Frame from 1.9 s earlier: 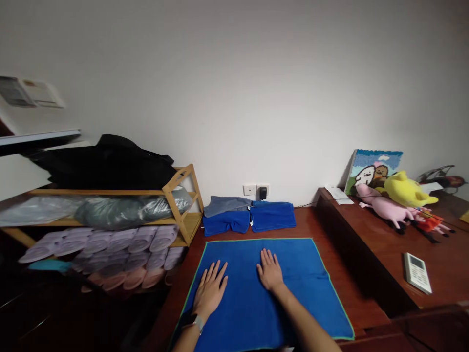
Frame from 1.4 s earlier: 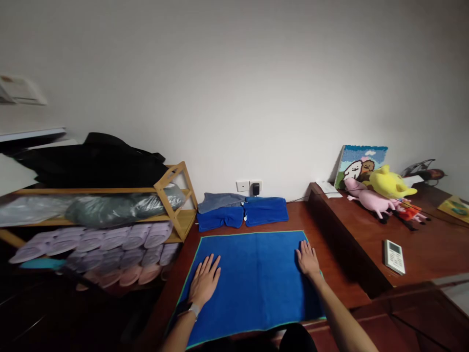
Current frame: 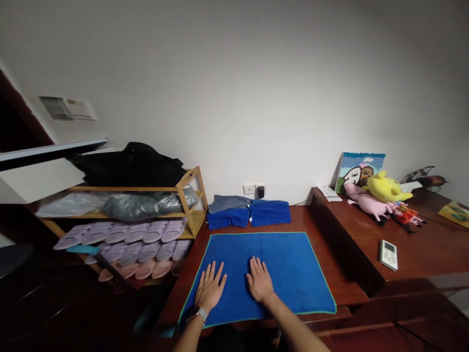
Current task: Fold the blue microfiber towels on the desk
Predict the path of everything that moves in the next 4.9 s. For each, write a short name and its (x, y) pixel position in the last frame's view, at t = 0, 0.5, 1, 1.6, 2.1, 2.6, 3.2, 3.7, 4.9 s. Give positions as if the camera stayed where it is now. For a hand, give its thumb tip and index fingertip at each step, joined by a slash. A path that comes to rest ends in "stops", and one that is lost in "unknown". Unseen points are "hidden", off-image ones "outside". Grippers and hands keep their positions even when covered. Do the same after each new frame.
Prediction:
left hand: (225, 276)/(222, 263) (225, 276)/(222, 263) (232, 279)/(232, 265) (208, 301)/(204, 285) (244, 302)/(245, 282) (227, 318)/(232, 296) (207, 297)/(209, 283) (220, 272)/(215, 260) (221, 246)/(216, 235)
right hand: (248, 274)/(251, 260) (292, 271)/(297, 260) (280, 284)/(283, 268) (310, 293)/(312, 279) (281, 301)/(281, 278) (296, 310)/(294, 285) (309, 293)/(308, 276) (276, 273)/(281, 260) (294, 242)/(299, 234)

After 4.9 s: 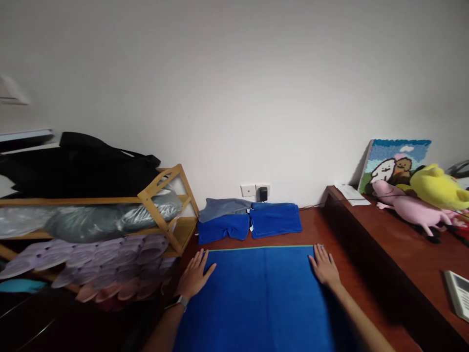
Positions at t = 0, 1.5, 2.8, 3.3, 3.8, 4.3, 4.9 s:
left hand: (215, 266)/(208, 250) (219, 261)/(217, 248) (219, 259)/(217, 246) (217, 258)/(216, 246) (249, 290)/(250, 272) (217, 300)/(213, 281) (245, 333)/(242, 306)
right hand: (308, 258)/(313, 246) (292, 253)/(295, 241) (253, 262)/(257, 248) (308, 247)/(313, 237) (261, 285)/(265, 266) (337, 292)/(341, 276) (277, 334)/(279, 305)

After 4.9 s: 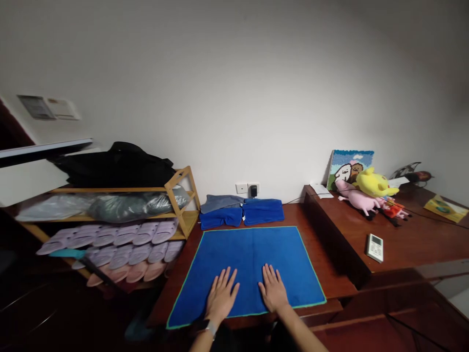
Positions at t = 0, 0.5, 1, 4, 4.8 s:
blue microfiber towel with green trim: (249, 270) (249, 270) (249, 270) hidden (218, 279)
left hand: (237, 284)/(235, 269) (211, 293)/(209, 277) (218, 300)/(217, 283) unknown
right hand: (259, 282)/(262, 267) (301, 282)/(302, 268) (267, 293)/(269, 274) unknown

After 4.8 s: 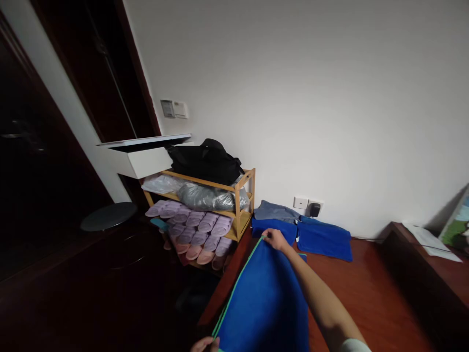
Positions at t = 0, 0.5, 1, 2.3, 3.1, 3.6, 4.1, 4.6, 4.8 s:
blue microfiber towel with green trim: (265, 298) (286, 301) outside (301, 319) (306, 303) stops
right hand: (264, 238)/(262, 237) (362, 250)/(355, 244) (429, 250)/(422, 246) (334, 285)/(335, 272) (329, 270)/(332, 260) (328, 267)/(331, 258) (328, 272)/(331, 263) (329, 271)/(333, 261) (332, 277)/(335, 266)

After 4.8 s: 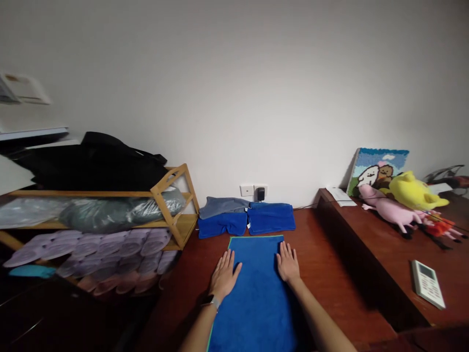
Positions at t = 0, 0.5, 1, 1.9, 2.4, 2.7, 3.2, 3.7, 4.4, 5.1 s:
left hand: (240, 265)/(233, 251) (269, 272)/(267, 256) (243, 285)/(236, 267) (279, 293)/(276, 273) (236, 294)/(229, 276) (251, 307)/(247, 283) (256, 322)/(251, 296) (227, 329)/(220, 304) (291, 326)/(289, 298) (232, 331)/(227, 303)
right hand: (278, 254)/(281, 243) (279, 266)/(282, 253) (279, 266)/(283, 253) (281, 288)/(285, 271) (279, 283)/(283, 267) (282, 306)/(285, 286) (282, 314)/(286, 291) (285, 332)/(288, 306) (286, 333)/(286, 308) (281, 313)/(286, 292)

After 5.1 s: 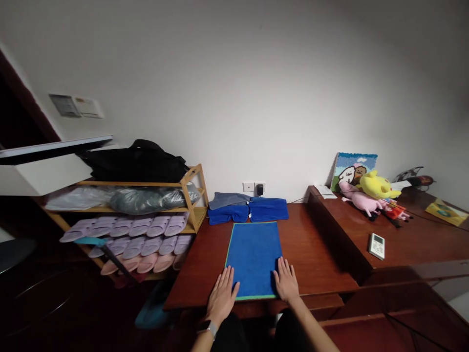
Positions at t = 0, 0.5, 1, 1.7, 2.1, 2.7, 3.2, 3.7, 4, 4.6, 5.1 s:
left hand: (238, 285)/(234, 268) (251, 276)/(248, 259) (268, 272)/(265, 256) (241, 277)/(235, 261) (256, 262)/(254, 248) (246, 257)/(240, 246) (241, 264)/(235, 252) (276, 248)/(274, 237) (265, 251)/(261, 240) (241, 251)/(236, 240) (256, 244)/(253, 233)
right hand: (275, 272)/(279, 260) (274, 270)/(279, 258) (274, 271)/(278, 258) (272, 257)/(275, 247) (271, 255)/(275, 245) unknown

